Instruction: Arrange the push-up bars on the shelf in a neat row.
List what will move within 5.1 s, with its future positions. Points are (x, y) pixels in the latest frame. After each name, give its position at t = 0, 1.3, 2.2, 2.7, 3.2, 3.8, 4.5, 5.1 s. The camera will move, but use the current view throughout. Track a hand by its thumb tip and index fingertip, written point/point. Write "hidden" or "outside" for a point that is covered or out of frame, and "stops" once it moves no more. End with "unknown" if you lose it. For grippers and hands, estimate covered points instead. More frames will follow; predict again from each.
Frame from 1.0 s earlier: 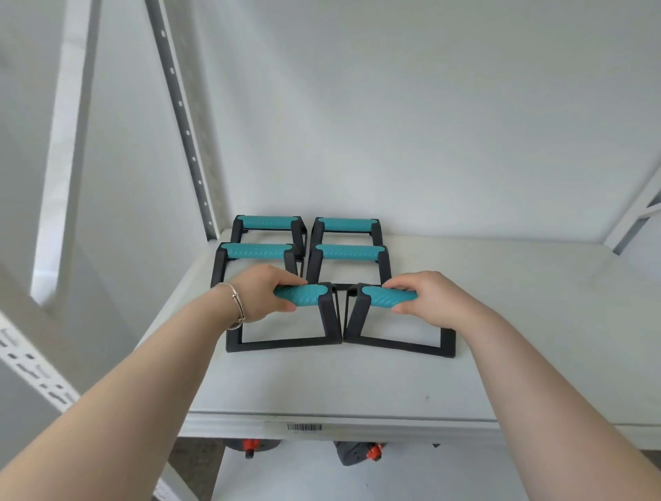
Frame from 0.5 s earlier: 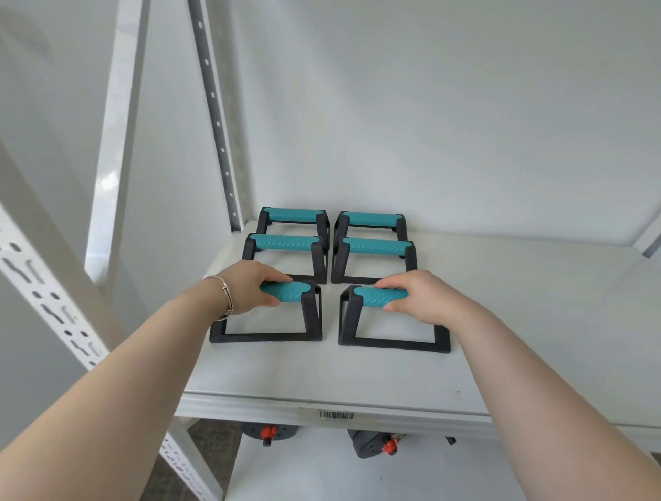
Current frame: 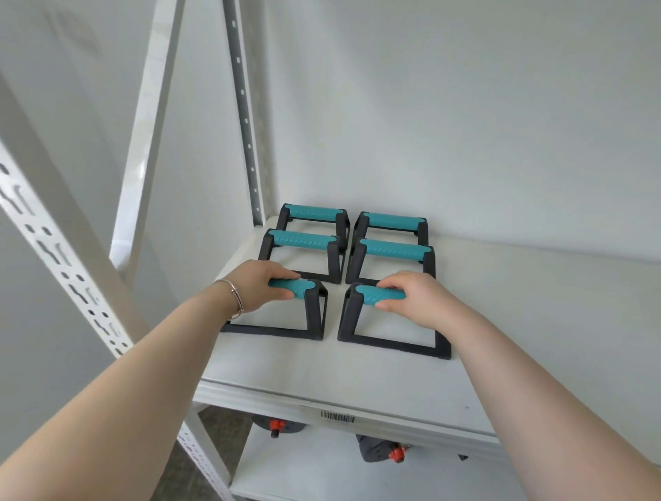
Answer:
black push-up bar with teal grip: (277, 302) (291, 295) stops
left hand: (291, 291)/(299, 275) (305, 282)/(312, 267) (312, 278)/(313, 263) (321, 242)/(322, 222) (311, 237)/(317, 230) (311, 237)/(317, 230) (311, 239)/(317, 229) (311, 288)/(315, 270)
right hand: (378, 301)/(377, 286) (379, 295)/(377, 281) (378, 292)/(379, 277) (382, 250)/(380, 233) (391, 250)/(382, 239) (392, 251)/(382, 239) (391, 251)/(382, 239) (375, 294)/(379, 281)

